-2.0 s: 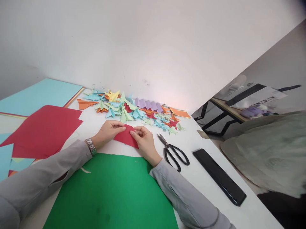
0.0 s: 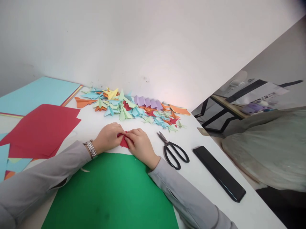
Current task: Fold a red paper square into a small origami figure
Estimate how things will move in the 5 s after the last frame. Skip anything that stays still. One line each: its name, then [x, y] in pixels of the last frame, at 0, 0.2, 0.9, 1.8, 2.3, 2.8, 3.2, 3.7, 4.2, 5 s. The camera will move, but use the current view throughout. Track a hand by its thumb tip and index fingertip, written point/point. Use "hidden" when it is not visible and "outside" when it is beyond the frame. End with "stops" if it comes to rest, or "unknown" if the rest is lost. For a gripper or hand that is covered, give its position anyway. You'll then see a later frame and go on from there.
left hand: [121, 134]/[125, 136] [122, 135]/[125, 139] [124, 136]/[125, 141] [124, 138]/[125, 144] [123, 138]/[123, 142] [124, 139]/[123, 142] [123, 140]/[121, 142] [122, 139]/[120, 143] [124, 146]/[125, 143] [112, 151]/[112, 151]

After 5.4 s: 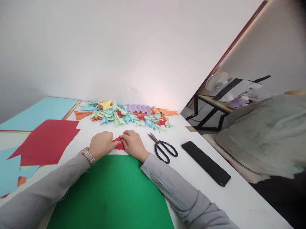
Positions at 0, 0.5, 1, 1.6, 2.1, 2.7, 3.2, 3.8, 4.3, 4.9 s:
small folded red paper: [119, 144] [123, 137] [124, 144] [126, 146] [125, 148] [124, 150] [125, 150] [126, 150] [129, 147] [125, 147]
left hand: [119, 139]/[111, 142] [127, 134]/[124, 136] [128, 141]/[126, 144] [130, 141]/[129, 144] [130, 142]/[128, 145] [128, 143]/[128, 144] [129, 142]/[127, 146] [128, 142]/[127, 145] [130, 137]/[119, 144] [127, 136]/[122, 141]
right hand: [122, 139]/[119, 138] [128, 129]/[128, 136] [124, 132]/[131, 140] [124, 131]/[128, 140] [124, 132]/[128, 142] [122, 135]/[129, 145] [122, 134]/[128, 146] [123, 135]/[129, 144] [127, 130]/[132, 141] [123, 135]/[128, 143]

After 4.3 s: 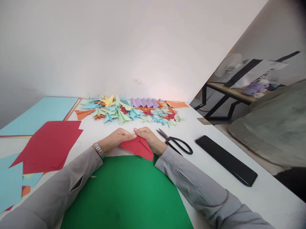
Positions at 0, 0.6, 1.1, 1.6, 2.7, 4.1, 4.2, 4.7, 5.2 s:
small folded red paper: [138, 148] [133, 148] [135, 146] [134, 144] [133, 147] [132, 151] [131, 151] [134, 151] [134, 149]
left hand: [138, 136]/[125, 144] [134, 136]/[128, 140] [134, 133]/[122, 138] [129, 123]/[127, 136] [139, 141]/[137, 146] [135, 140]/[135, 143] [134, 141]/[134, 143] [136, 140]/[135, 144] [138, 138]/[137, 140]
right hand: [133, 129]/[140, 140] [130, 134]/[136, 142] [132, 131]/[137, 140] [133, 130]/[138, 139] [134, 126]/[139, 141] [129, 135]/[138, 144] [129, 136]/[138, 144] [129, 137]/[143, 141] [131, 132]/[140, 140]

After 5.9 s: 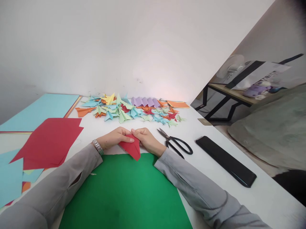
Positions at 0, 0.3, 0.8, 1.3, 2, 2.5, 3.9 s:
small folded red paper: [132, 146] [133, 140] [130, 141] [127, 137] [126, 139] [126, 138] [125, 136]
left hand: [138, 141]/[136, 144] [136, 135]/[135, 137] [134, 131]/[127, 139] [132, 127]/[129, 134] [133, 131]/[128, 136] [134, 129]/[131, 134] [131, 130]/[129, 132]
right hand: [131, 129]/[138, 142] [137, 123]/[139, 140] [132, 135]/[138, 142] [132, 131]/[140, 142] [129, 134]/[133, 140] [131, 133]/[134, 139] [132, 135]/[132, 138]

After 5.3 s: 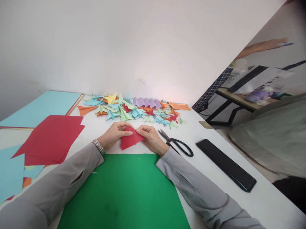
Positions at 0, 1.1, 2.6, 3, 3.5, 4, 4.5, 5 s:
small folded red paper: [130, 138] [132, 140] [138, 130] [129, 141] [128, 138] [131, 137] [133, 138] [134, 139]
left hand: [135, 134]/[132, 129] [136, 139]/[132, 132] [129, 121]/[129, 124] [135, 130]/[133, 130] [134, 127]/[129, 130] [134, 131]/[132, 125] [135, 133]/[133, 128] [136, 135]/[135, 129]
right hand: [136, 130]/[139, 134] [132, 133]/[135, 137] [141, 122]/[143, 126] [130, 136]/[134, 139] [133, 133]/[133, 134] [134, 132]/[135, 130] [134, 131]/[137, 130] [135, 131]/[138, 130]

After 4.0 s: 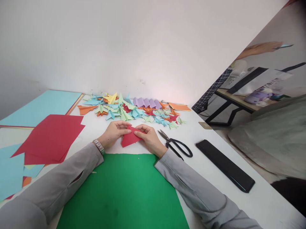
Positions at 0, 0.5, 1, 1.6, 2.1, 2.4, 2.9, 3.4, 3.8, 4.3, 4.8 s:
small folded red paper: [131, 137] [133, 138] [134, 139] [136, 138] [137, 140] [137, 140] [137, 137] stops
left hand: [134, 131]/[132, 125] [134, 133]/[132, 128] [136, 135]/[135, 129] [135, 134]/[136, 129] [136, 135]/[137, 133] [136, 135]/[136, 132] [135, 131]/[135, 129] [136, 130]/[134, 131] [136, 129]/[134, 132] stops
right hand: [134, 132]/[135, 130] [134, 131]/[137, 130] [135, 131]/[138, 130] [134, 130]/[136, 124] [134, 133]/[136, 127] stops

